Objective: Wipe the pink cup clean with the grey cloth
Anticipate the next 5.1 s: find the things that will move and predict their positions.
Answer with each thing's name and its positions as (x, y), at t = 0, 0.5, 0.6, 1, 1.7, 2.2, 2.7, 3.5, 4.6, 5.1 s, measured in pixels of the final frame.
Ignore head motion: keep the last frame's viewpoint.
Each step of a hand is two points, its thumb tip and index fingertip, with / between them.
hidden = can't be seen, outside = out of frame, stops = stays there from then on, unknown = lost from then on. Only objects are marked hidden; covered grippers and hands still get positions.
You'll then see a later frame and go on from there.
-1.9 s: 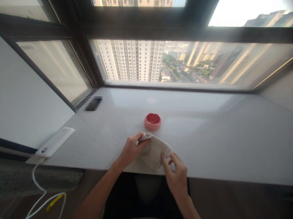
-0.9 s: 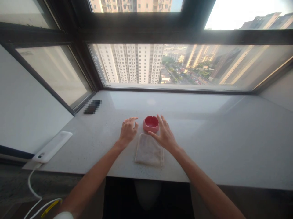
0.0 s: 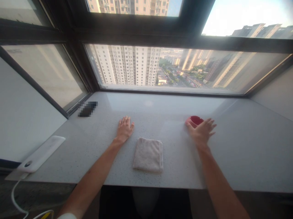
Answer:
pink faceted cup: (179, 125) (195, 124) (195, 124) (195, 124) (195, 122) (187, 121) (171, 122) (105, 119) (105, 118) (151, 129)
grey cloth: (148, 155) (184, 144) (201, 144) (206, 147) (206, 147) (206, 147) (203, 143) (168, 146) (89, 146) (89, 146)
left hand: (133, 123)/(130, 118) (132, 123)/(130, 118) (132, 123)/(130, 118) (133, 124)/(131, 119) (133, 125)/(131, 119) (167, 131)/(171, 123) (168, 125)/(169, 126) (146, 144)/(149, 134) (112, 120)/(110, 115) (155, 135)/(155, 134)

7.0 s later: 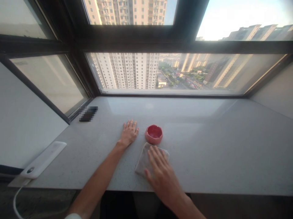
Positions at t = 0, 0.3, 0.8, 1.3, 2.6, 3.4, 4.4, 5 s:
pink faceted cup: (154, 134) (154, 134) (154, 134) hidden (154, 137) (153, 138) stops
grey cloth: (150, 160) (151, 173) (190, 126) (154, 131) (162, 138) (160, 141) stops
left hand: (137, 128)/(136, 122) (138, 129)/(136, 122) (138, 128)/(136, 122) (138, 129)/(136, 123) (158, 147)/(157, 132) (157, 143)/(154, 129) (158, 145)/(156, 131) (158, 149)/(154, 125)
right hand: (149, 167)/(149, 149) (151, 191)/(141, 178) (186, 133)/(186, 128) (148, 141)/(149, 128) (160, 127)/(155, 131) (160, 129)/(159, 140) (163, 132)/(160, 141) (162, 131)/(160, 139)

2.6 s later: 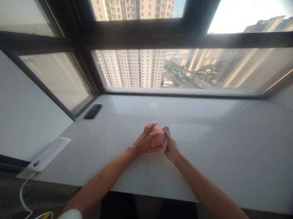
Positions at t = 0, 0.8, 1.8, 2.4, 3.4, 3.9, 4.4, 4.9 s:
pink faceted cup: (157, 137) (156, 139) (157, 142) (157, 141) (156, 144) (159, 142) (156, 144) (160, 143)
grey cloth: (165, 139) (163, 143) (166, 144) (165, 144) (165, 146) (166, 146) (166, 146) (168, 149)
left hand: (161, 149)/(160, 133) (160, 145)/(157, 130) (161, 148)/(160, 132) (161, 151)/(157, 126) (156, 138)/(161, 134) (164, 160)/(161, 132) (158, 147)/(160, 131) (162, 166)/(162, 135)
right hand: (164, 128)/(159, 131) (164, 130)/(162, 141) (167, 133)/(163, 143) (166, 132)/(163, 140) (162, 141)/(163, 154) unknown

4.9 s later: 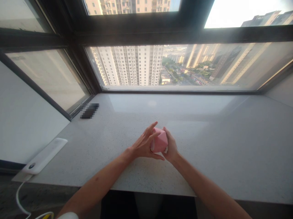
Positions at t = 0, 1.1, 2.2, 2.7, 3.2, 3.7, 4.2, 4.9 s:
left hand: (161, 163)/(160, 133) (155, 149)/(163, 140) (162, 157)/(158, 130) (160, 152)/(158, 129) (156, 148)/(156, 125) (159, 150)/(161, 132) (159, 151)/(161, 134) (158, 151)/(161, 134)
right hand: (163, 127)/(157, 132) (162, 127)/(156, 130) (166, 127)/(165, 135) (167, 130)/(162, 138) (168, 130)/(166, 139) (168, 126)/(164, 132) (168, 127)/(162, 132) (167, 128)/(164, 134)

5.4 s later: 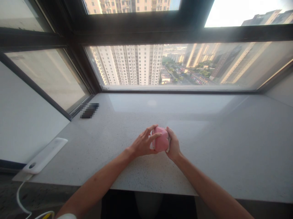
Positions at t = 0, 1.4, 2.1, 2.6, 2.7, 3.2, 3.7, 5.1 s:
grey cloth: (169, 144) (167, 151) (169, 149) (168, 142) (167, 142) (168, 143) (169, 149) (170, 144)
left hand: (158, 151)/(161, 134) (162, 156)/(160, 130) (162, 156)/(160, 129) (159, 144)/(161, 129) (158, 145)/(157, 124) (163, 153)/(159, 128) (163, 158)/(158, 126) (161, 161)/(158, 127)
right hand: (167, 127)/(164, 133) (168, 128)/(163, 135) (168, 126)/(163, 132) (165, 137)/(165, 147) (167, 132)/(165, 141) (167, 129)/(164, 137) (168, 126)/(165, 133) (169, 127)/(167, 135)

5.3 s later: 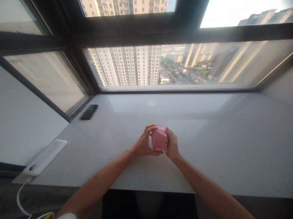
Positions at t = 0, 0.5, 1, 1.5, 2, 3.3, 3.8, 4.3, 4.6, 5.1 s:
left hand: (161, 155)/(157, 128) (162, 157)/(157, 128) (160, 159)/(156, 125) (155, 152)/(155, 124) (161, 157)/(158, 128) (159, 154)/(162, 133) (158, 151)/(161, 132) (160, 156)/(158, 129) (161, 157)/(157, 129) (155, 150)/(155, 124)
right hand: (166, 129)/(164, 137) (166, 127)/(165, 136) (166, 129)/(164, 137) (165, 134)/(165, 144) (165, 136)/(166, 147) (160, 127)/(156, 132) (161, 127)/(159, 130) (164, 127)/(163, 134) (164, 129)/(162, 138) (164, 130)/(163, 139)

